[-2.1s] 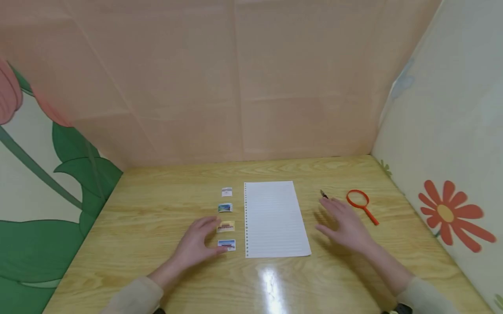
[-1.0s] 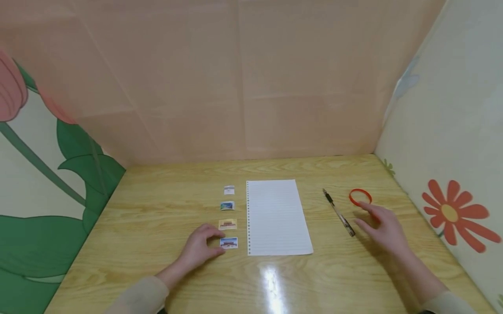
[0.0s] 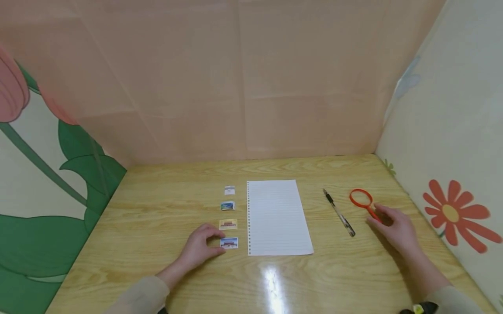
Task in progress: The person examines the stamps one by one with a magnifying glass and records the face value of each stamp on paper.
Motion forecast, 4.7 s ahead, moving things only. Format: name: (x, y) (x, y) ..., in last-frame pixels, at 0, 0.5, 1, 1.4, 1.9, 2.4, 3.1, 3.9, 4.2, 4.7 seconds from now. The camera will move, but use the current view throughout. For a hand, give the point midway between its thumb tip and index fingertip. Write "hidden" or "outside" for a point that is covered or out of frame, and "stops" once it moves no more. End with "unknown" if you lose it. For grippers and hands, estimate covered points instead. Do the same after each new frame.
red magnifying glass: (368, 206) (368, 205) (368, 205) (366, 208) (342, 206) (300, 218) (254, 235) (239, 241) stops
right hand: (382, 212) (381, 212) (381, 212) (383, 214) (360, 212) (318, 222) (270, 236) (255, 242) stops

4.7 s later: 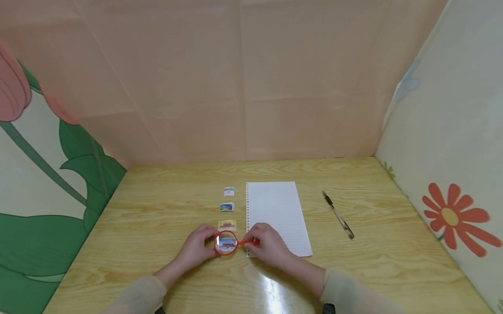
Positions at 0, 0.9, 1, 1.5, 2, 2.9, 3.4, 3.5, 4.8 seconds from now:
red magnifying glass: (237, 242) (238, 240) (238, 240) (239, 243) (273, 227) (344, 206) (362, 208) (364, 209) (371, 213)
right hand: (254, 245) (255, 242) (255, 242) (256, 244) (289, 230) (362, 211) (378, 213) (381, 214) (388, 215)

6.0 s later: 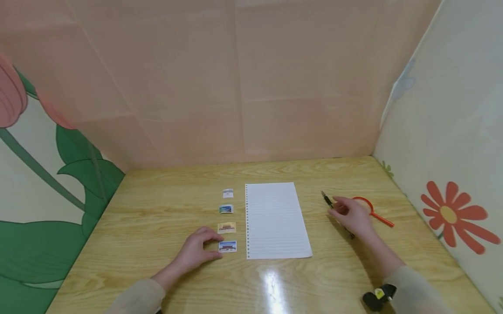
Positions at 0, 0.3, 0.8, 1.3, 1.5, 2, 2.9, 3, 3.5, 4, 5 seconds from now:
black pen: (331, 205) (331, 205) (334, 209) (334, 208) (334, 208) (329, 209) (315, 214) (315, 214) (319, 207) (312, 199) (288, 195)
right hand: (341, 205) (340, 204) (338, 206) (340, 206) (341, 206) (335, 204) (322, 201) (321, 201) (318, 200) (309, 198) (283, 197)

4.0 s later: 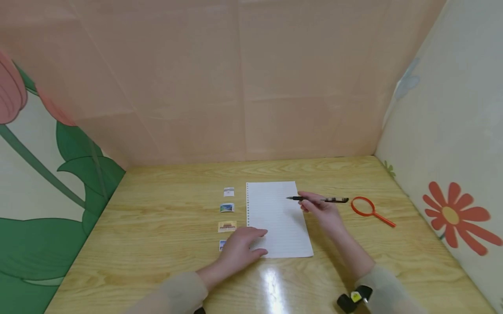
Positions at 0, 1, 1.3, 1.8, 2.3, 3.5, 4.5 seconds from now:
black pen: (317, 200) (292, 195) (283, 194) (276, 193) stops
right hand: (310, 197) (284, 196) (274, 196) (270, 197) (271, 196) (269, 198) (269, 202)

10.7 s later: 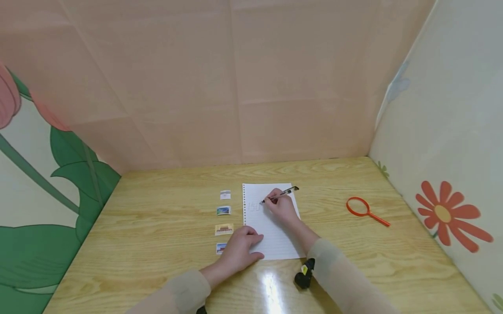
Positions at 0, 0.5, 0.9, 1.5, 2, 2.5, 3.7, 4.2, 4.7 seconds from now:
black pen: (280, 194) (280, 195) (281, 195) (283, 194) (281, 196) (285, 195) (285, 198) (286, 197) (288, 201)
right hand: (276, 200) (275, 200) (277, 200) (279, 200) (278, 202) (281, 199) (281, 203) (281, 202) (284, 206)

